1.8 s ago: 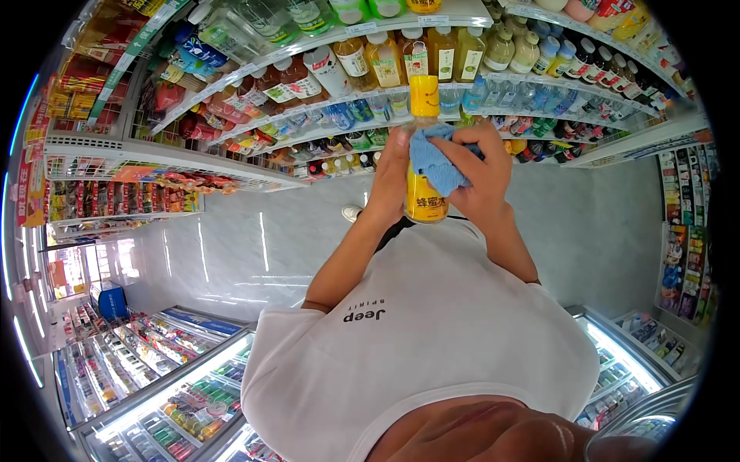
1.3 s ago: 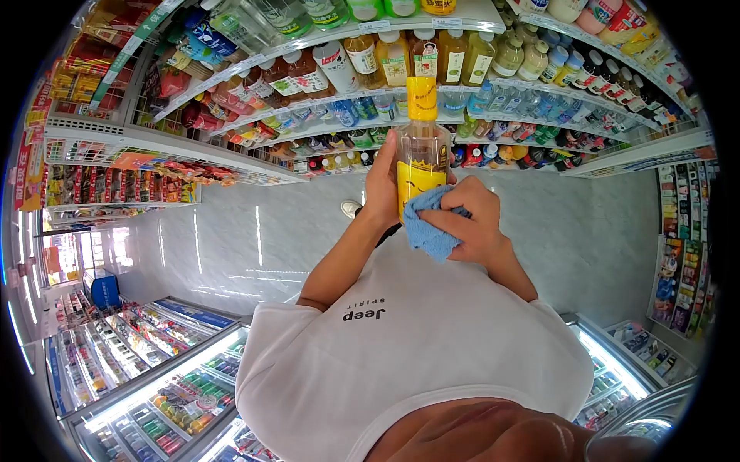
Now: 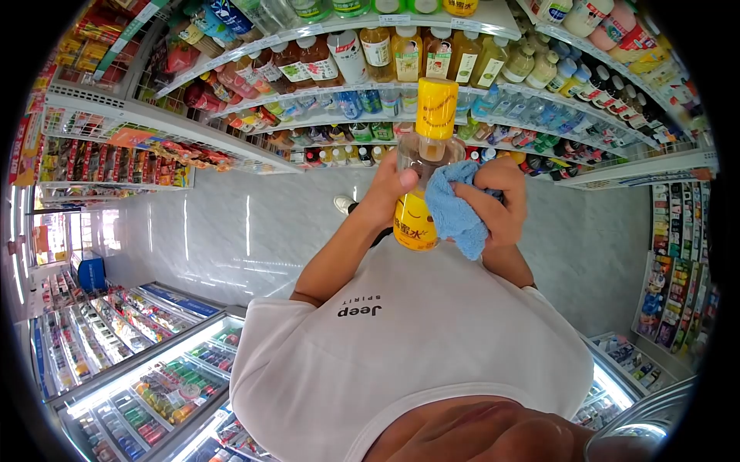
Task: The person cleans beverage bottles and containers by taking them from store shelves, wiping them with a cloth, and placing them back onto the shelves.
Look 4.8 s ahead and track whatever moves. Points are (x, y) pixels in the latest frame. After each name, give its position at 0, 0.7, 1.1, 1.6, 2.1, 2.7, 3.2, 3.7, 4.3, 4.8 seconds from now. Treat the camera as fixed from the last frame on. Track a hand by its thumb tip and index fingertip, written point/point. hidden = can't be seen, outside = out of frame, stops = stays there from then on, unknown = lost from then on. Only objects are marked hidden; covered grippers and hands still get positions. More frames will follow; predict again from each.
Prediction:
clear honey water bottle with yellow cap and label: (425, 171) (435, 165) (432, 156) (425, 150) (436, 147) (443, 147) (429, 130) (417, 122) (432, 134) (448, 151)
blue cleaning cloth: (458, 207) (463, 194) (457, 182) (450, 175) (463, 177) (462, 200) (445, 211) (438, 212) (452, 194) (485, 176)
left hand: (407, 175)/(442, 138) (411, 156)/(434, 136) (410, 142)/(433, 134) (413, 153)/(424, 121) (434, 160)/(429, 125) (439, 151)/(436, 123) (422, 128)/(419, 108) (406, 119)/(408, 104) (411, 129)/(426, 116) (428, 148)/(438, 127)
right hand: (437, 215)/(451, 187) (434, 205)/(457, 170) (430, 190)/(452, 157) (423, 183)/(446, 151) (441, 186)/(464, 156) (437, 216)/(457, 184) (427, 227)/(438, 201) (423, 227)/(430, 202) (435, 202)/(447, 178) (456, 187)/(483, 150)

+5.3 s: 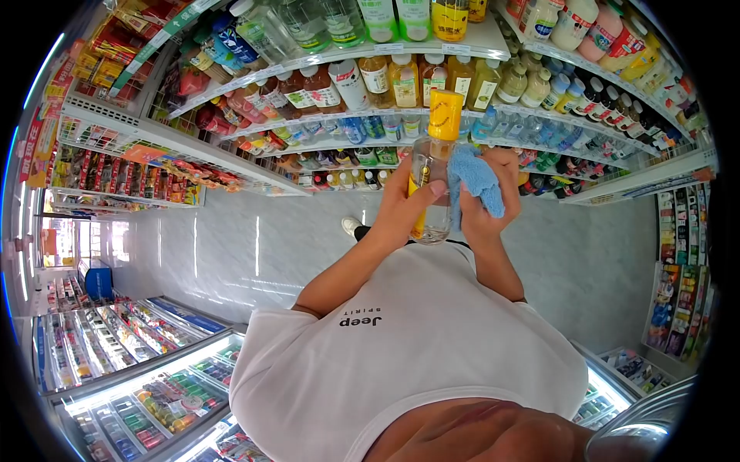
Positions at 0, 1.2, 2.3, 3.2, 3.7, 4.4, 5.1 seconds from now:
clear honey water bottle with yellow cap and label: (434, 172) (418, 167) (403, 136) (425, 162) (404, 138) (430, 151) (431, 161)
blue cleaning cloth: (474, 182) (447, 188) (420, 206) (458, 151) (429, 194) (443, 216) (478, 158)
left hand: (438, 184)/(438, 154) (400, 163)/(422, 146) (369, 123)/(413, 121) (422, 171)/(410, 144) (384, 132)/(414, 127) (409, 142)/(429, 138) (435, 183)/(424, 135)
right hand: (453, 184)/(471, 156) (434, 181)/(448, 162) (404, 222)/(415, 194) (442, 155)/(453, 125) (414, 208)/(424, 179) (425, 215)/(438, 196) (465, 152)/(472, 138)

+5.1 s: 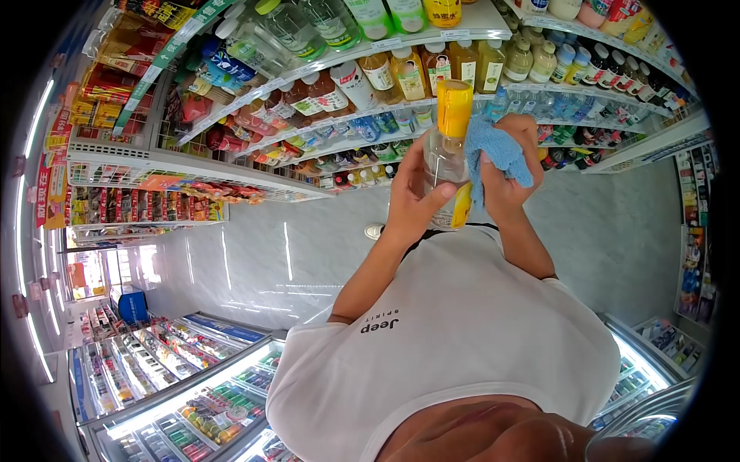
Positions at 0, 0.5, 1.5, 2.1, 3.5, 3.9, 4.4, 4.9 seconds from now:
clear honey water bottle with yellow cap and label: (447, 161) (417, 140) (470, 163) (435, 173) (548, 98) (543, 112) (531, 35) outside
blue cleaning cloth: (495, 152) (451, 201) (518, 169) (482, 189) (569, 264) (551, 263) (559, 156) (523, 81)
left hand: (454, 184)/(436, 132) (385, 138)/(426, 122) (461, 174)/(469, 140) (419, 192)/(447, 160) (569, 106)/(557, 84) (559, 132)/(538, 95) (546, 64)/(512, 7) (519, 16)/outside
right hand: (480, 149)/(487, 132) (436, 217)/(447, 186) (509, 157)/(513, 145) (479, 172)/(477, 160) (570, 259)/(575, 244) (549, 255)/(546, 248) (552, 148)/(557, 99) (516, 73)/(525, 17)

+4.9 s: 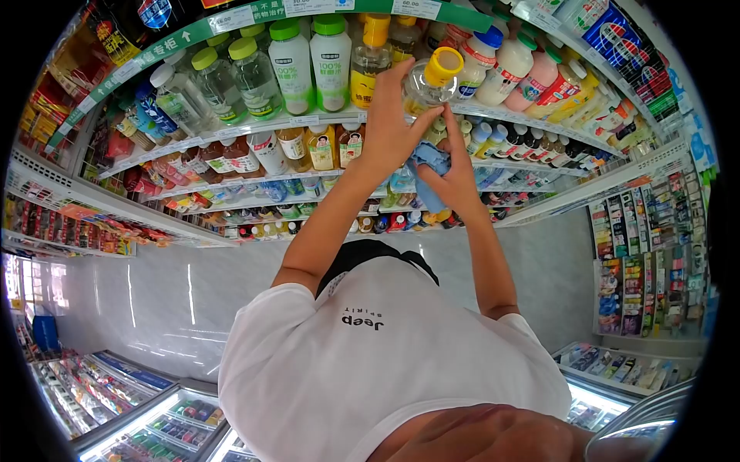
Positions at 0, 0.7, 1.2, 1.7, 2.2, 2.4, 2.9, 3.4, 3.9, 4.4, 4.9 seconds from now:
clear honey water bottle with yellow cap and label: (428, 88) (428, 75) (429, 70) (424, 62) (425, 60) (425, 61) (422, 63) (422, 62) (415, 71) stops
blue cleaning cloth: (429, 174) (434, 160) (430, 161) (427, 163) (428, 163) (426, 160) (426, 153) (420, 155) (420, 168) (424, 270) (412, 299)
left hand: (441, 112)/(412, 61) (439, 97)/(414, 56) (439, 89)/(416, 53) (436, 83)/(415, 49) (433, 84)/(415, 53) (433, 85)/(415, 52) (423, 91)/(419, 53) (419, 95)/(415, 53) (413, 126)/(404, 94) (331, 270)/(329, 268) (319, 317)/(319, 316)
right hand: (423, 166)/(447, 109) (422, 151)/(441, 95) (412, 148)/(442, 93) (407, 151)/(429, 97) (411, 151)/(427, 98) (416, 151)/(427, 100) (415, 148)/(421, 105) (406, 146)/(418, 103) (411, 162)/(426, 129) (418, 272)/(422, 273) (404, 303)/(409, 303)

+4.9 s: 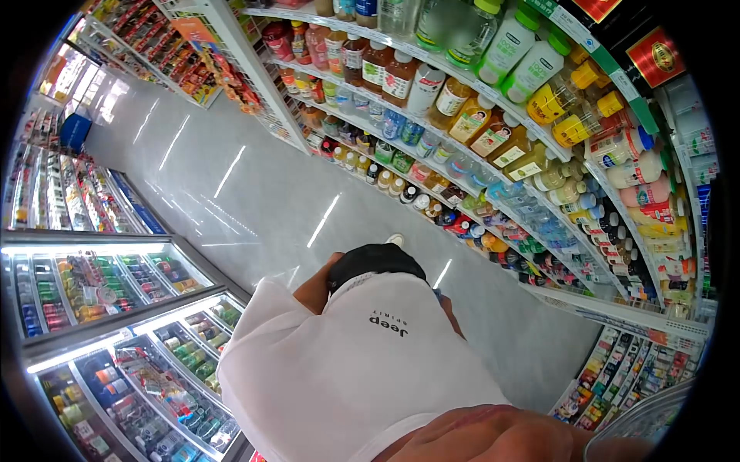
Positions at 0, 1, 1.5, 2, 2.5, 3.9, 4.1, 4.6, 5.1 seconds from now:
blue cleaning cloth: (438, 296) (396, 307) (348, 264) (362, 251) (373, 214) (314, 143) (285, 87) (241, 58) (232, 91)
pink drink cup with dark red lid: (277, 40) (277, 40) (277, 40) (277, 40) (275, 40) (237, 66) (235, 72) (238, 80) (243, 71)
left hand: (350, 257)/(350, 257) (276, 266)/(279, 267) (250, 247)/(252, 251) (253, 140)/(256, 139) (281, 58)/(260, 45) (225, 53)/(252, 56) (225, 57)/(252, 59) (236, 60)/(257, 67) (240, 51)/(262, 60)
right hand: (430, 294)/(433, 297) (392, 305)/(395, 309) (344, 255)/(351, 255) (357, 246)/(364, 249) (368, 211)/(372, 218) (317, 131)/(321, 135) (287, 75)/(298, 75) (240, 59)/(247, 46) (231, 94)/(238, 80)

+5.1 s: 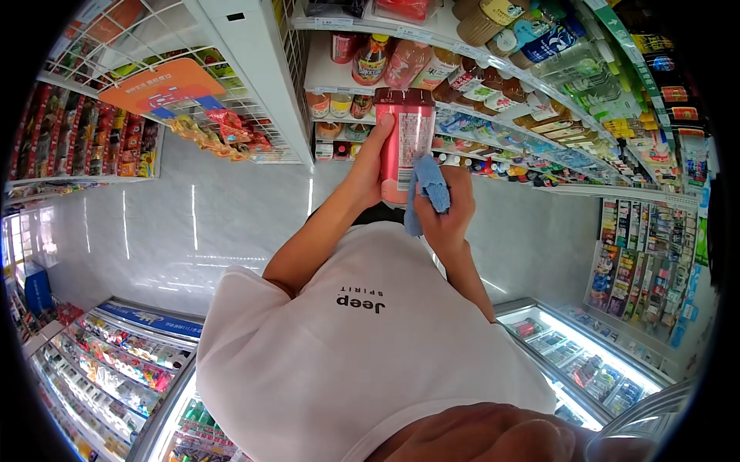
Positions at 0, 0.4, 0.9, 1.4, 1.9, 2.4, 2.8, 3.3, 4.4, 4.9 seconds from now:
blue cleaning cloth: (427, 191) (452, 165) (440, 179) (424, 189) (425, 203) (430, 219) (484, 203) (468, 190) (450, 212) (471, 205)
pink drink cup with dark red lid: (404, 146) (418, 160) (425, 158) (418, 148) (411, 145) (407, 149) (408, 153) (426, 175) (428, 176) (430, 187)
left hand: (383, 111)/(426, 123) (403, 125)/(431, 134) (409, 128)/(432, 131) (400, 120)/(423, 124) (390, 112)/(433, 118) (401, 127)/(429, 132) (393, 121)/(434, 135) (417, 150)/(443, 159) (413, 150)/(442, 157) (437, 192)/(443, 175)
right hand: (419, 193)/(433, 172) (444, 166)/(461, 143) (432, 185)/(449, 160) (417, 198)/(429, 175) (416, 211)/(430, 183) (419, 224)/(431, 199) (486, 193)/(492, 179) (460, 190)/(473, 176) (438, 214)/(456, 190) (458, 200)/(477, 186)

